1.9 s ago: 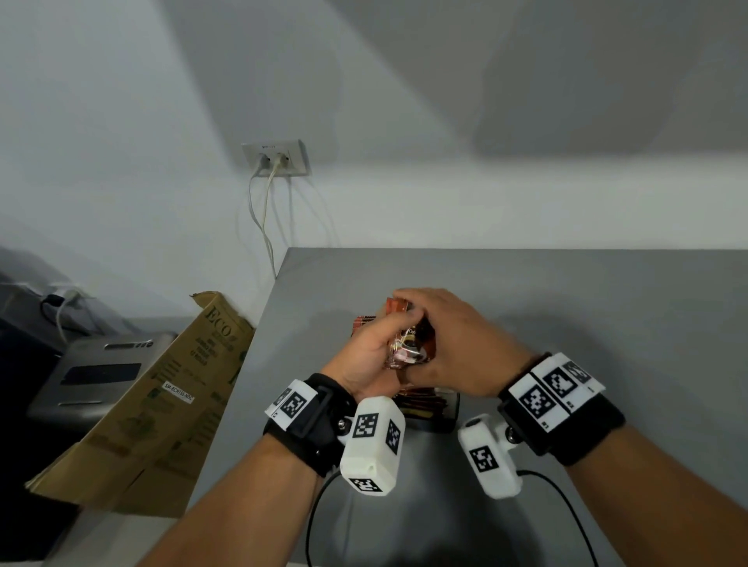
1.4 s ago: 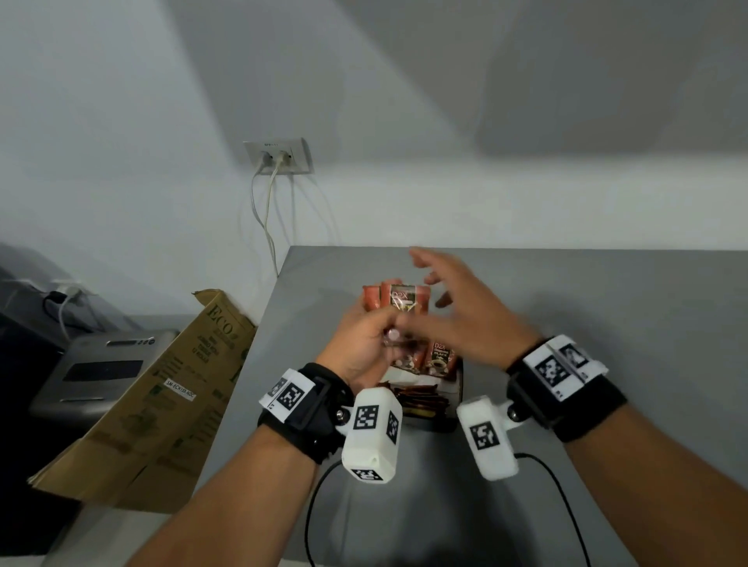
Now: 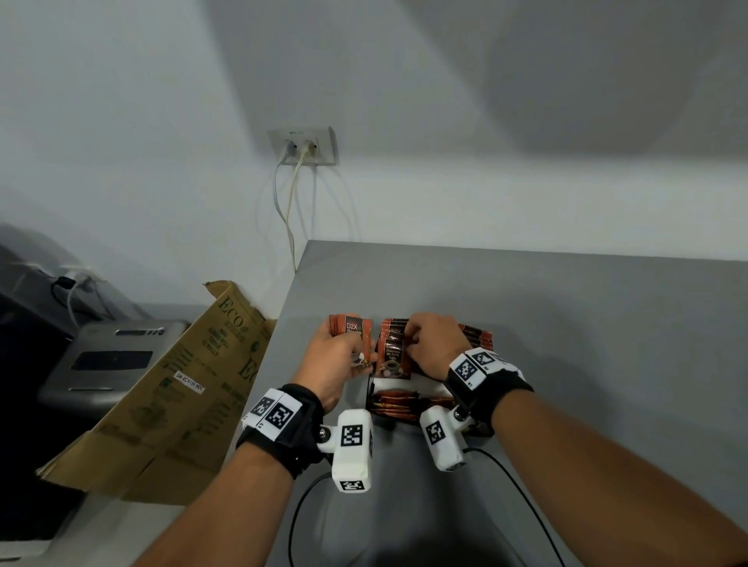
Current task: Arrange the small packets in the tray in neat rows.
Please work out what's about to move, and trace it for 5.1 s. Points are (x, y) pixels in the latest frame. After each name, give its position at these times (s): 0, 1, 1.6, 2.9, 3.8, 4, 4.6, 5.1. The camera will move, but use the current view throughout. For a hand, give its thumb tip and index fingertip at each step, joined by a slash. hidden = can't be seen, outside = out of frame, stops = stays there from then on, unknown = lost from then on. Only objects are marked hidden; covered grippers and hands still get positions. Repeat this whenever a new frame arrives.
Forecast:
bunch of orange coffee packets: (349, 336) (350, 339) (395, 325) (401, 324) (380, 340) (383, 340) (396, 332) (407, 348)
orange coffee packet: hidden hidden hidden hidden hidden hidden (480, 346) (468, 369)
left hand: (361, 350)/(366, 329) (367, 349)/(366, 335) (418, 338)/(405, 321) (433, 328)/(423, 322) (399, 351)/(399, 341) (394, 347)/(402, 339) (407, 339)/(416, 332) (420, 368)/(421, 346)
right hand: (413, 344)/(407, 337) (411, 357)/(402, 352) (426, 327)/(422, 320) (464, 320)/(462, 315) (457, 364)/(457, 358) (455, 359)/(452, 355) (495, 343)/(495, 337) (482, 365)/(478, 358)

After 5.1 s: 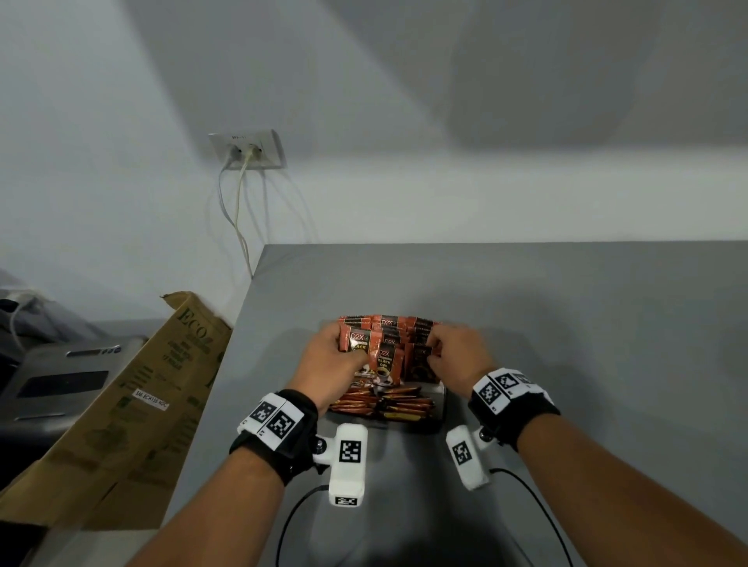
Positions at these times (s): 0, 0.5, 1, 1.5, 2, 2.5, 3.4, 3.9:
bunch of orange coffee packets with yellow label: hidden hidden hidden hidden (385, 391) (384, 391) (411, 339) (395, 355)
orange coffee packet: hidden (413, 333) (421, 362) (422, 367) hidden hidden hidden hidden
left hand: (369, 362)/(370, 341) (400, 349)/(395, 330) (344, 364)/(351, 352) (351, 378)/(363, 363) (365, 393)/(373, 384) (364, 394)/(373, 389) (398, 361)/(380, 331) (406, 344)/(410, 330)
right hand: (434, 355)/(429, 348) (422, 334)/(418, 325) (424, 348)/(424, 343) (423, 353)/(426, 345) (397, 393)/(395, 381) (401, 400)/(394, 381) (421, 352)/(416, 336) (384, 397)/(379, 310)

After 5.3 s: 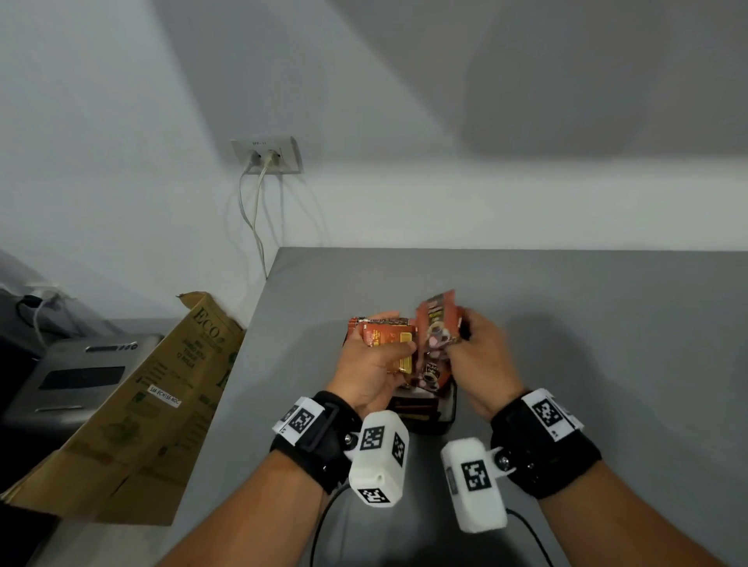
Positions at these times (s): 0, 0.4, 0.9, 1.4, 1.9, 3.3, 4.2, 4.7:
bunch of orange coffee packets with yellow label: (389, 340) (392, 355) (384, 332) (391, 345) (394, 348) (378, 327) (394, 332) (404, 356)
few orange-black coffee packets: (437, 324) (423, 326) (461, 318) (441, 325) (435, 352) (441, 330) (435, 335) hidden
left hand: (415, 351)/(402, 317) (399, 333)/(405, 318) (406, 350)/(395, 324) (395, 345)/(401, 325) (396, 306)/(401, 317) (401, 341)/(389, 313) (392, 350)/(394, 329) (422, 349)/(422, 325)
right hand: (431, 330)/(426, 316) (434, 338)/(421, 322) (457, 312)/(446, 309) (443, 322)/(427, 320) (432, 327)/(430, 324) (438, 329)/(427, 319) (434, 336)/(427, 317) (401, 374)/(416, 297)

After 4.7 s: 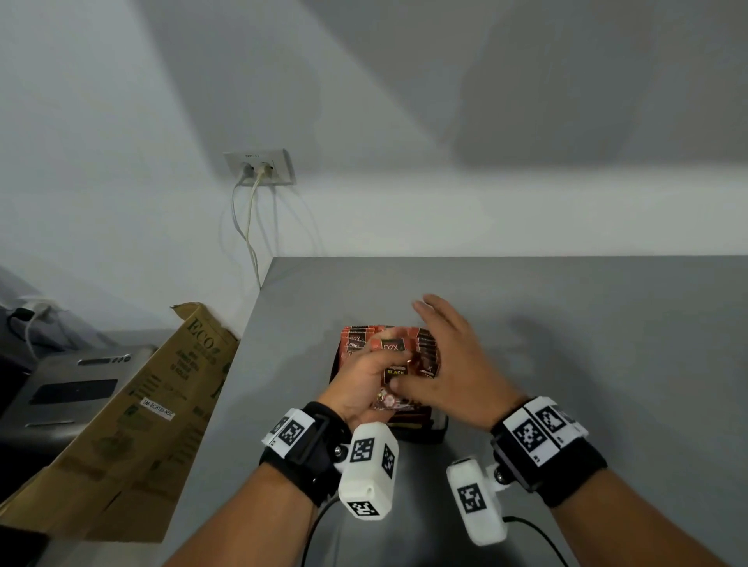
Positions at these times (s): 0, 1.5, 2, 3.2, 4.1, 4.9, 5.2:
bunch of orange coffee packets with yellow label: (395, 365) (360, 364) (355, 365) (378, 351) (336, 361) (309, 365) (300, 367)
left hand: (413, 358)/(413, 333) (373, 348)/(369, 339) (369, 363)/(372, 347) (401, 375)/(393, 344) (341, 373)/(352, 353) (323, 359)/(316, 349) (313, 381)/(316, 357)
right hand: (392, 383)/(407, 305) (443, 372)/(431, 369) (432, 392)/(433, 373) (401, 354)/(393, 342) (407, 362)/(398, 362) (379, 354)/(369, 357) (367, 366)/(358, 364)

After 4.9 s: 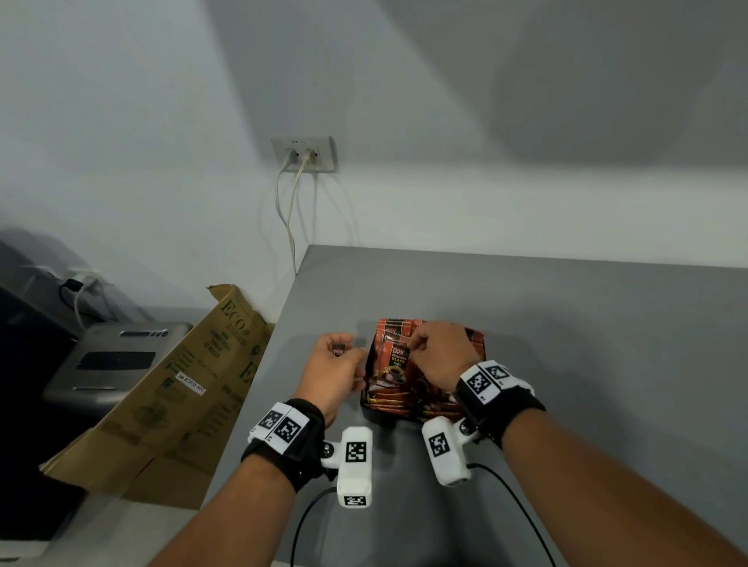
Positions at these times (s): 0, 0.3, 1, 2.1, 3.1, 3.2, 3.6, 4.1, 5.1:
bunch of orange coffee packets with yellow label: (347, 354) (337, 355) (360, 344) hidden hidden hidden hidden hidden hidden
orange coffee packet: hidden hidden hidden (472, 345) (463, 378) hidden hidden hidden hidden
small stack of orange coffee packets: hidden hidden hidden hidden hidden hidden hidden (415, 397) (412, 380)
left hand: (361, 349)/(354, 339) (350, 370)/(353, 346) (385, 353)/(380, 336) (404, 362)/(418, 351) (383, 382)/(407, 368) (384, 383)/(404, 365) (390, 392)/(405, 378) (387, 377)/(401, 378) (386, 382)/(395, 376)
right hand: (417, 348)/(406, 351) (403, 360)/(394, 357) (437, 339)/(433, 331) (489, 352)/(488, 343) (465, 373)/(460, 366) (451, 378)/(444, 373) (439, 388)/(435, 382) (443, 389)/(436, 392) (450, 386)/(446, 383)

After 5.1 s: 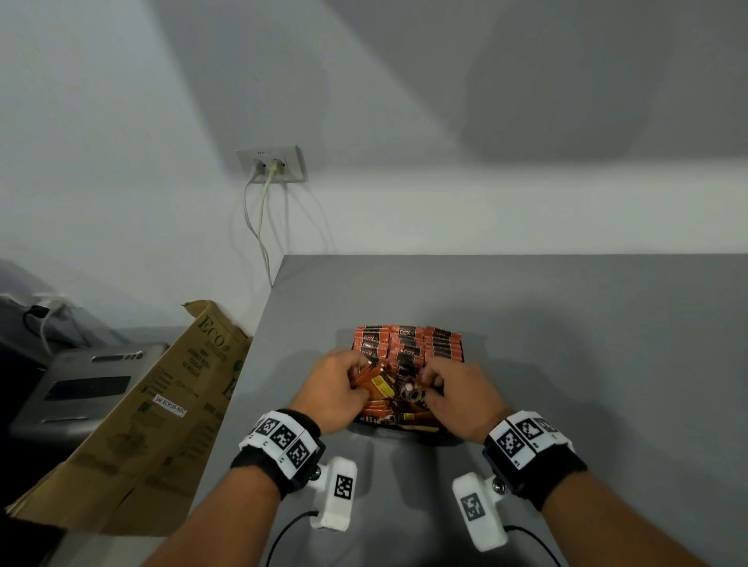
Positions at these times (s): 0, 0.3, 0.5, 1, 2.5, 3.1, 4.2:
small stack of orange coffee packets: (390, 387) (394, 406) (394, 409) (396, 403) (403, 380) (400, 347) (411, 354)
left hand: (364, 391)/(373, 385) (370, 402)/(378, 392) (378, 423)/(389, 394) (374, 406)/(392, 387) (374, 391)/(402, 357) (423, 366)/(407, 333) (427, 375)/(422, 339)
right hand: (429, 390)/(424, 388) (420, 414)/(414, 409) (417, 429)/(411, 415) (418, 409)/(412, 401) (441, 371)/(431, 372) (418, 378)/(423, 336) (430, 360)/(417, 347)

